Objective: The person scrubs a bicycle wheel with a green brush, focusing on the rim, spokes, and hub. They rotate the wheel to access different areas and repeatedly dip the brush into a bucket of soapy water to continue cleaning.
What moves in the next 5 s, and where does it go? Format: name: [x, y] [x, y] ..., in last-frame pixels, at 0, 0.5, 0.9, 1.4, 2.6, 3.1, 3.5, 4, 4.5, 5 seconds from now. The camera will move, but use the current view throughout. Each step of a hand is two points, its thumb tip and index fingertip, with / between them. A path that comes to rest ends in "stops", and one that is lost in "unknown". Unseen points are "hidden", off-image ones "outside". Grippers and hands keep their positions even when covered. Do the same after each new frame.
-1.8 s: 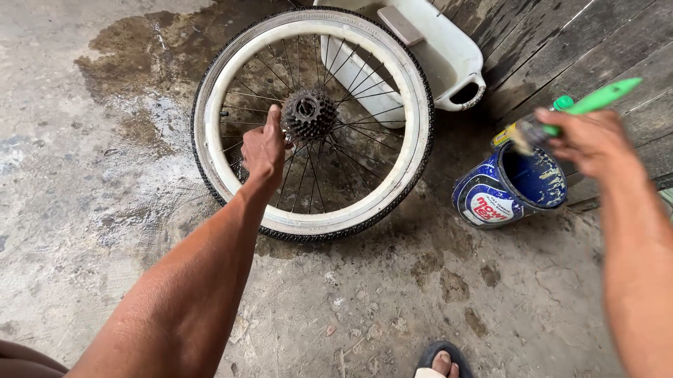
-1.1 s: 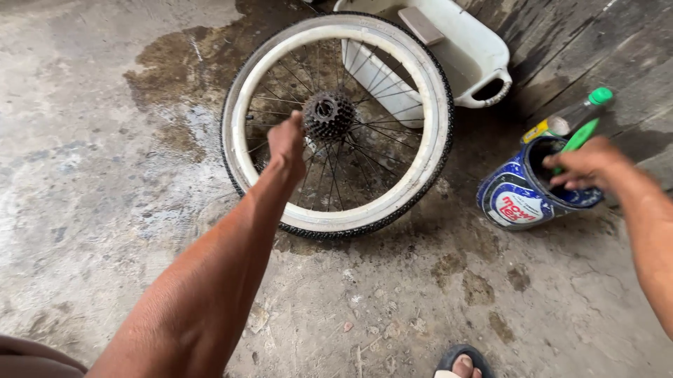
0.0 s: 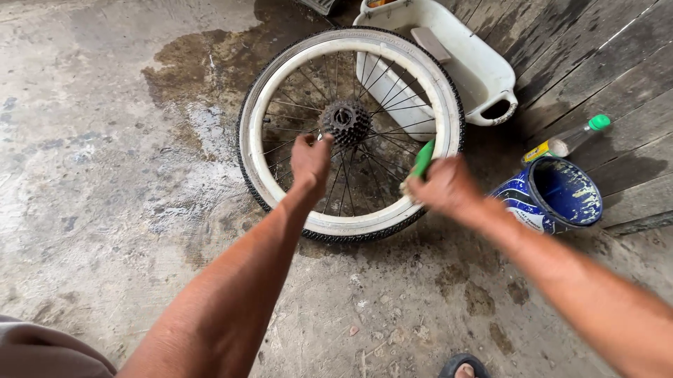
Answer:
green-handled brush: [419, 169] [363, 215] [432, 154] [401, 177] [389, 139] [414, 147] [418, 157] [410, 153] [407, 150] [398, 125]
left hand: [330, 137]/[314, 138] [352, 187]/[343, 184] [350, 193]/[347, 193] [333, 196]/[345, 191] [361, 221]/[341, 190] [355, 188]/[347, 183] [378, 185]/[378, 191] [378, 184]/[378, 193] [383, 203]/[381, 203] [369, 205]/[376, 198]
right hand: [409, 178]/[419, 186] [364, 212]/[373, 224] [419, 162]/[435, 179] [392, 187]/[402, 199] [385, 145]/[392, 151] [405, 160]/[409, 160] [408, 167]/[411, 166] [398, 162]/[405, 160] [392, 158]/[395, 162] [383, 127]/[387, 130]

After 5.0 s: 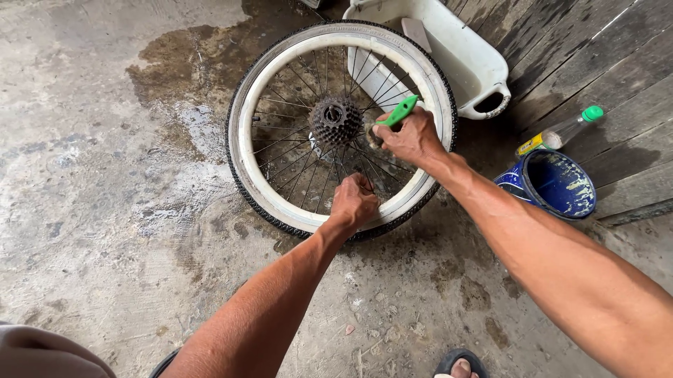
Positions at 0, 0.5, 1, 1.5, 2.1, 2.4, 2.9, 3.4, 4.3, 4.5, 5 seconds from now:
green-handled brush: [390, 121] [392, 127] [447, 106] [390, 194] [394, 182] [402, 174] [412, 145] [398, 129] [399, 151] [445, 128] [421, 152]
left hand: [363, 202]/[370, 194] [368, 202]/[374, 197] [368, 201]/[373, 198] [372, 199]/[373, 200] [374, 198]/[372, 199] [368, 187]/[371, 195] [347, 176]/[339, 177] [338, 171]/[334, 172] [318, 157]/[302, 148] [358, 175]/[321, 152] [357, 200]/[349, 172]
right hand: [375, 123]/[380, 125] [382, 126]/[393, 133] [435, 112]/[438, 117] [395, 199]/[403, 204] [400, 184]/[407, 196] [398, 181]/[408, 194] [408, 155]/[425, 161] [377, 132]/[397, 139] [389, 152]/[394, 159] [429, 131]/[435, 145] [393, 171]/[405, 191]

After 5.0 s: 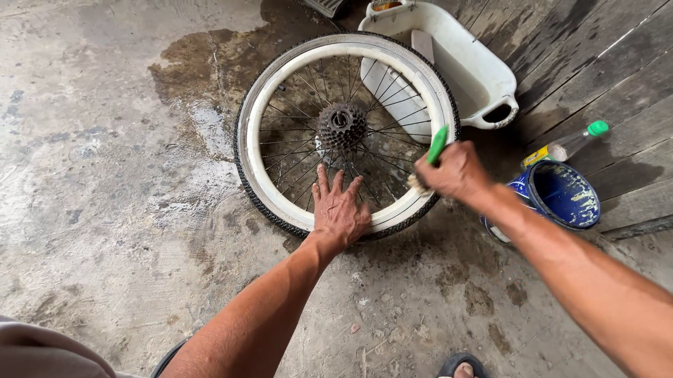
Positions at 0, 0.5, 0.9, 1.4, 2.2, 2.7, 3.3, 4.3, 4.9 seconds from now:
green-handled brush: [430, 159] [437, 149] [393, 187] [391, 195] [423, 155] [444, 136] [425, 152] [410, 148] [447, 152]
left hand: [366, 203]/[358, 175] [358, 188]/[362, 177] [356, 188]/[362, 177] [356, 189]/[363, 177] [347, 202]/[363, 177] [345, 203]/[362, 177] [346, 204]/[362, 176] [309, 110]/[315, 131] [329, 99]/[331, 120]
right hand: [402, 176]/[413, 195] [423, 156]/[424, 173] [392, 193]/[406, 205] [399, 182]/[413, 195] [414, 165]/[426, 180] [431, 145]/[447, 163] [422, 159]/[442, 159] [388, 150]/[408, 164] [441, 147]/[436, 161]

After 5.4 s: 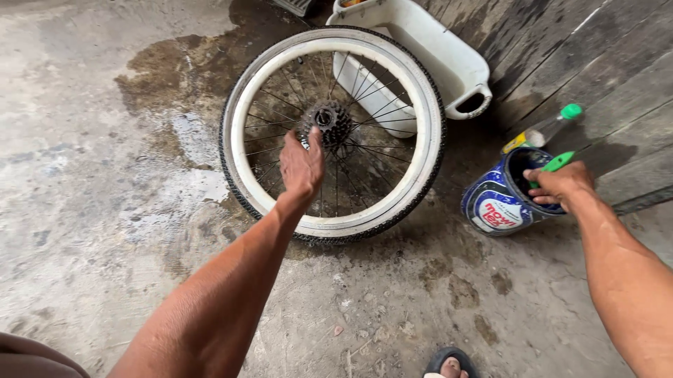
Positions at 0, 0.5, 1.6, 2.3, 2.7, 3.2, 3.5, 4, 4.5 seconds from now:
green-handled brush: [545, 172] [521, 173] [380, 188] [396, 168] [358, 200] [416, 148] [383, 182] [416, 147] [420, 128]
left hand: [315, 128]/[293, 134] [334, 165]/[306, 156] [341, 216]/[341, 184] [330, 210]/[337, 212] [338, 208]/[339, 214] [360, 221]/[342, 217] stops
right hand: [526, 171]/[534, 175] [507, 175]/[517, 174] [374, 194]/[383, 208] [390, 174]/[399, 181] [359, 203]/[369, 205] [417, 148]/[433, 157] [387, 180]/[401, 173] [424, 149]/[442, 146] [415, 135]/[423, 139]

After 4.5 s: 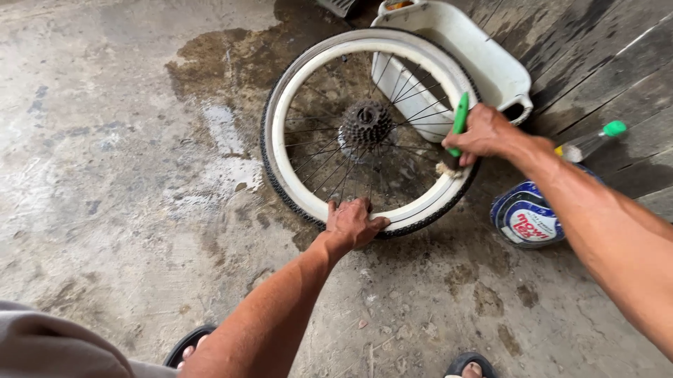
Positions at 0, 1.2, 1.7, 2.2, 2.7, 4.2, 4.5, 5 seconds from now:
bicycle wheel with white rim: [371, 131] [372, 132] [369, 134] [356, 129] stops
green-handled brush: [456, 133] [439, 141] [431, 142] [409, 169] [383, 193] [420, 156] [440, 137] [425, 155]
left hand: [388, 219]/[369, 215] [353, 153]/[344, 170] [338, 122]/[349, 137] [327, 101]/[333, 122] [360, 169]/[345, 158] [360, 194]/[373, 187] stops
right hand: [451, 141]/[458, 144] [429, 146]/[436, 152] [419, 146]/[426, 157] [398, 165]/[397, 166] [383, 193]/[392, 205] [415, 166]/[425, 176] [436, 146]/[447, 159] [422, 166]/[433, 177]

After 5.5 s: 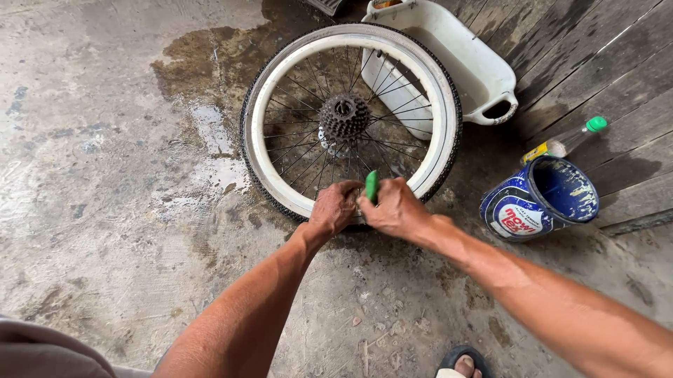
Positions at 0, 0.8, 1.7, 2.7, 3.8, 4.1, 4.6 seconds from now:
green-handled brush: [369, 193] [387, 179] [433, 133] [404, 157] [370, 171] [352, 172] [394, 125]
left hand: [357, 190]/[362, 187] [361, 194]/[357, 186] [353, 194]/[358, 185] [359, 196]/[360, 186] [337, 187]/[342, 179] [331, 174]/[336, 178] [346, 186]/[350, 181]
right hand: [367, 199]/[380, 202] [386, 188]/[404, 195] [426, 138]/[436, 148] [390, 158]/[409, 163] [364, 179]/[363, 182] [353, 170]/[350, 175] [382, 123]/[382, 123]

